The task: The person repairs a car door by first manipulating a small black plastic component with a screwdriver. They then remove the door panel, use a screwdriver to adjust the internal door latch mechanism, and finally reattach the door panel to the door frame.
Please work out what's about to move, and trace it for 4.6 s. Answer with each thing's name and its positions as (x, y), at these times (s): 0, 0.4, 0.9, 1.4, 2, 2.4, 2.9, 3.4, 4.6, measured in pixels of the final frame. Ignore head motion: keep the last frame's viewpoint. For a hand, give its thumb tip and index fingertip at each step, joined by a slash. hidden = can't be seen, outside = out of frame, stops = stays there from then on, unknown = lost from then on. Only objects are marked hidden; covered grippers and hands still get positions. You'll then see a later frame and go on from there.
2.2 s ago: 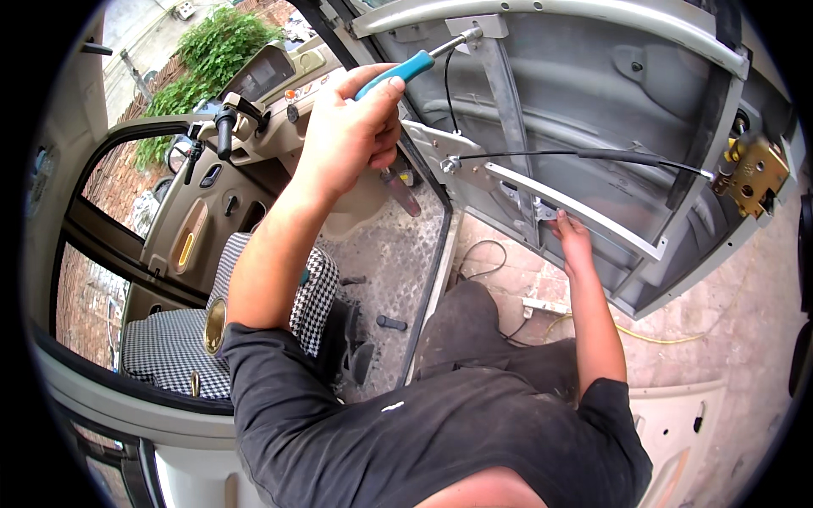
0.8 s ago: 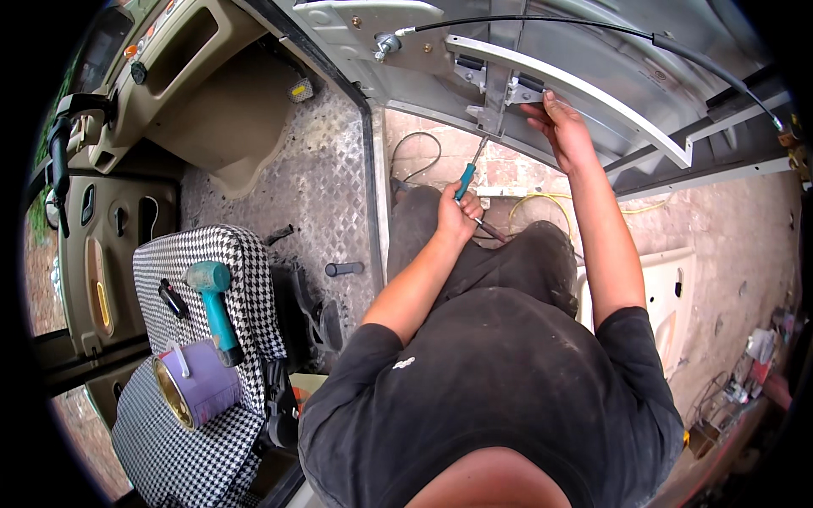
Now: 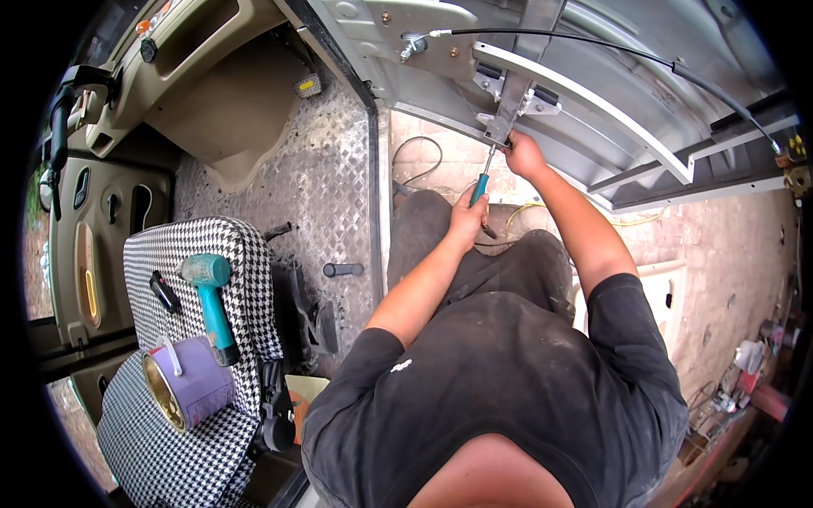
teal-handled screwdriver: (481, 185) (485, 186) (482, 184) (481, 183) (476, 183) (484, 177) (478, 178) (474, 181) (443, 182)
left hand: (486, 197)/(484, 187) (480, 189)/(489, 199) (478, 185)/(483, 193) (479, 185)/(485, 196) (465, 175)/(487, 183) (480, 182)/(484, 182) (473, 181)/(479, 185) (463, 173)/(486, 184) (443, 178)/(454, 180)

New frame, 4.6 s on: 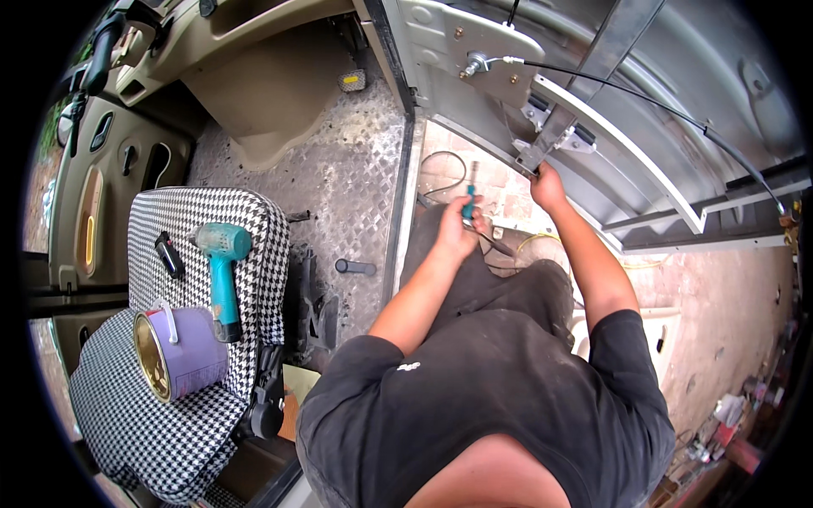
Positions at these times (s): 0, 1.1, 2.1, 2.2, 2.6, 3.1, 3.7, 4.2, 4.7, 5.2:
teal-handled screwdriver: (470, 199) (337, 194) stops
ratchet wrench with dark grip: (495, 244) (344, 233) stops
black window crank handle: (354, 267) (354, 267) (381, 162) (425, 125) (455, 100) (464, 78) (471, 76) (475, 76) (486, 87) (461, 86)
grey metal car door: (616, 127) (616, 127) (616, 127) (616, 127) (616, 127) (616, 127) (616, 127) (616, 127) (624, 83) (633, 67)
left hand: (466, 196)/(476, 199) (450, 123)/(435, 113) (380, 160)/(361, 150) (415, 119)/(401, 104) (455, 84)/(436, 70) (463, 91)/(438, 63) (471, 86)/(455, 60) (490, 72)/(478, 73) (501, 85)/(512, 112) (475, 112)/(465, 113)
right hand: (528, 176)/(530, 165) (578, 175)/(586, 162) (570, 170)/(581, 155) (571, 170)/(581, 154) (570, 171)/(580, 155) (568, 173)/(579, 155) (596, 185)/(603, 175) (720, 216)/(734, 237) (720, 218)/(726, 225) (717, 218)/(725, 231)

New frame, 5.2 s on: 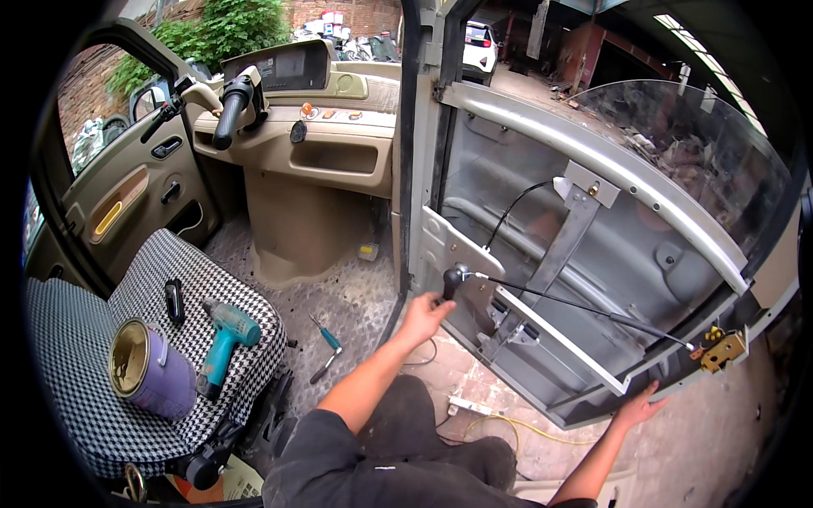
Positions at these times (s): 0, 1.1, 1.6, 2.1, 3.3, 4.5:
black window crank handle: (451, 283) (447, 276) (460, 284) (447, 264) (462, 277) hidden
grey metal car door: (584, 273) (584, 279) (582, 274) (584, 274) (581, 270) (602, 274)
door window glass: (680, 146) (653, 120) (646, 115) (644, 105) (631, 93) (650, 76)
left hand: (456, 305)/(448, 305) (424, 270)/(420, 274) (478, 303)/(467, 305) (427, 230)/(421, 236) (482, 278)/(470, 284) (451, 244)/(442, 247)

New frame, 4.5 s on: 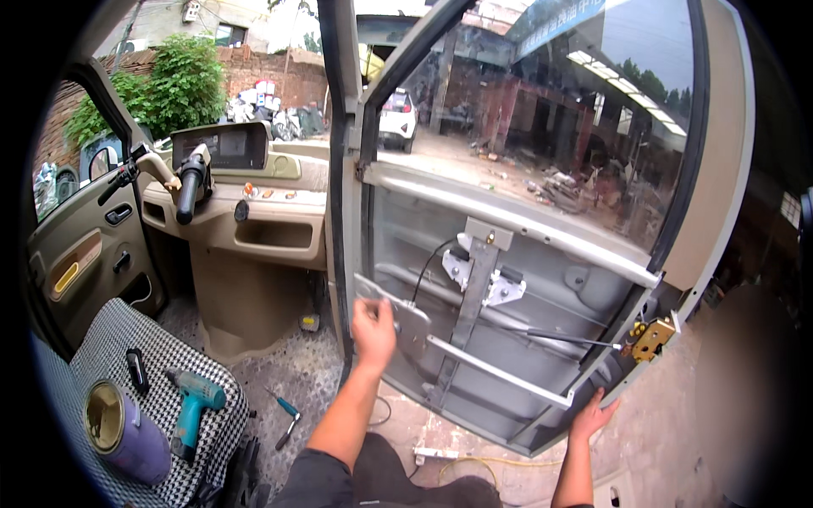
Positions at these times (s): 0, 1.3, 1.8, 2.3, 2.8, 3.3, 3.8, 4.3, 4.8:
black window crank handle: hidden (392, 338) (400, 338) (381, 321) (373, 321) (385, 332) (387, 330) (314, 353) (303, 389)
grey metal car door: (521, 305) (517, 324) (519, 322) (516, 324) (510, 329) stops
door window glass: (546, 121) (581, 172) (584, 168) (581, 185) hidden hidden hidden hidden hidden
left hand: (382, 303)/(375, 308) (403, 356)/(398, 360) (423, 355)/(410, 348) (366, 297)/(362, 302) (363, 331)/(355, 320) (399, 337)/(385, 341) (399, 332)/(383, 323) (324, 351)/(310, 350) (267, 416)/(253, 411)

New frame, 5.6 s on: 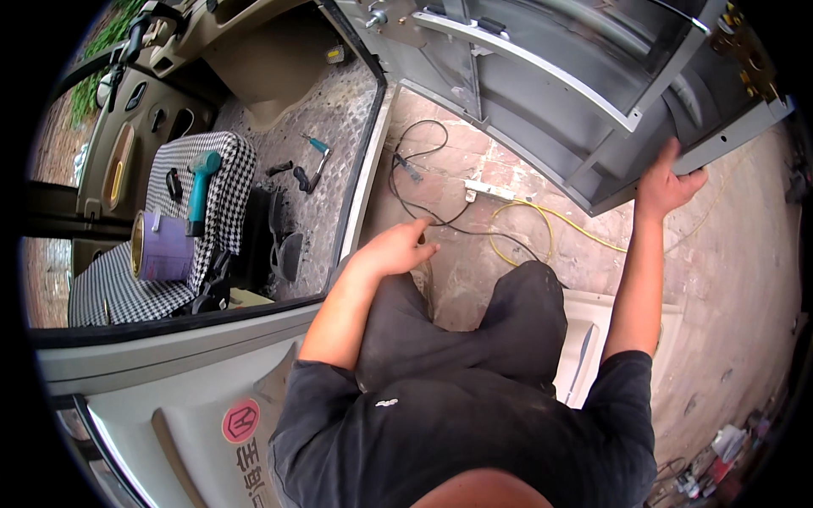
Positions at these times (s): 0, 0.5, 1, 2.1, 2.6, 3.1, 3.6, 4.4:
beige door trim panel: (591, 349) (591, 349) (591, 349) (591, 349) (591, 349) (591, 349) (591, 349) (597, 371)
grey metal car door: (572, 76) (571, 103) (561, 111) (561, 106) (555, 21) (566, 24) (583, 29) (573, 47)
left hand: (434, 248)/(428, 225) (385, 290)/(374, 267) (399, 392)/(398, 350) (610, 461)/(655, 462) (583, 222)/(599, 179) (614, 141)/(622, 96) (605, 115)/(599, 88) (589, 74)/(567, 47)
right hand: (670, 136)/(684, 149) (663, 130)/(679, 143) (659, 127)/(677, 138) (661, 130)/(677, 141) (650, 137)/(670, 143) (653, 195)/(692, 190) (592, 370)/(601, 379) (546, 379)/(557, 384)

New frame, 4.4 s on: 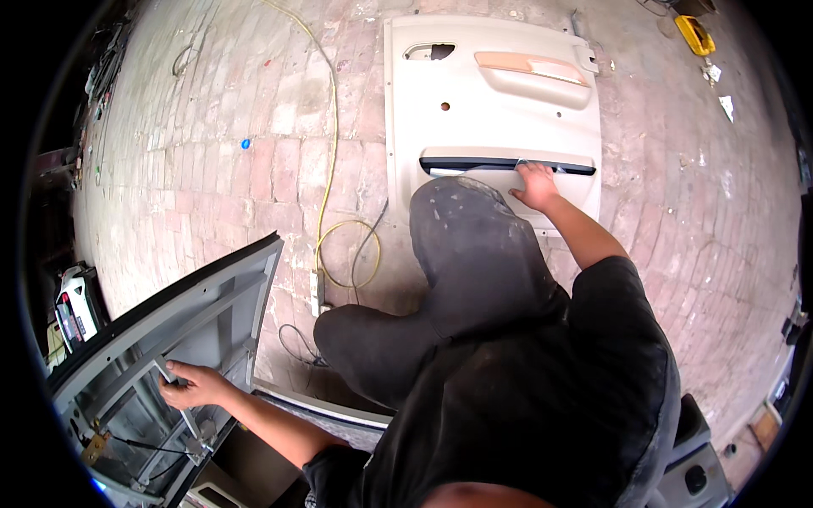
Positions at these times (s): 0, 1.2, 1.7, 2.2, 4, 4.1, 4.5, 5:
beige door trim panel: (495, 121) (466, 96) (449, 119) (397, 158) hidden hidden hidden hidden
grey metal car door: (159, 381) (168, 386) (167, 379) (141, 402) (146, 459) (144, 460) (132, 494) hidden
left hand: (164, 362)/(161, 373) (163, 368)/(160, 386) (167, 356)/(162, 376) (194, 352)/(173, 358) (109, 447)/(124, 428) (109, 451)/(124, 430) unknown
right hand: (512, 192)/(518, 171) (535, 107)/(546, 78) (554, 127)/(568, 96) (561, 155)/(578, 126) outside outside outside outside

